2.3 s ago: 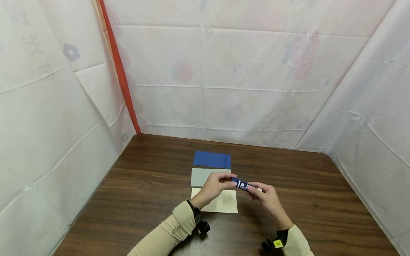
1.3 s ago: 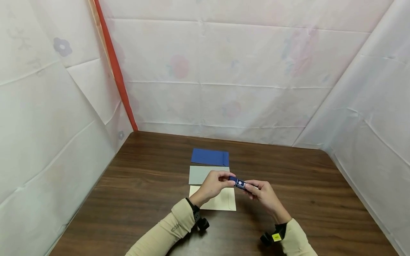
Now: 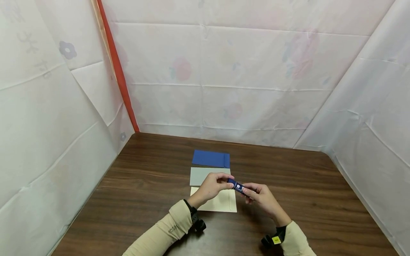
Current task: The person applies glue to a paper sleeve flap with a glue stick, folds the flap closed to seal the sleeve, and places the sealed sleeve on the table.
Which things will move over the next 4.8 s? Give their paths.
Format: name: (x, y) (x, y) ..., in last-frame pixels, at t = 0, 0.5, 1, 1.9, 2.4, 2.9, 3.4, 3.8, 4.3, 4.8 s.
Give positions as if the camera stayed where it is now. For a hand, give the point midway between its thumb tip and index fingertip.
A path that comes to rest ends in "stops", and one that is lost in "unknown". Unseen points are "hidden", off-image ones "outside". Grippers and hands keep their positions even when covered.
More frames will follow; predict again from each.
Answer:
blue and white glue stick: (243, 190) (243, 191) (243, 192) (243, 194) (242, 195) (245, 194) (252, 189) (256, 188) (262, 190) (264, 189)
dark blue glue stick cap: (232, 183) (232, 184) (232, 184) (232, 185) (232, 186) (235, 184) (243, 178) (249, 179) (254, 181) (256, 181)
left hand: (229, 183) (229, 184) (229, 185) (229, 186) (229, 185) (226, 185) (220, 183) (217, 185) (212, 188) (211, 188)
right hand: (236, 190) (236, 190) (235, 192) (232, 193) (231, 194) (235, 191) (244, 185) (248, 185) (255, 187) (256, 188)

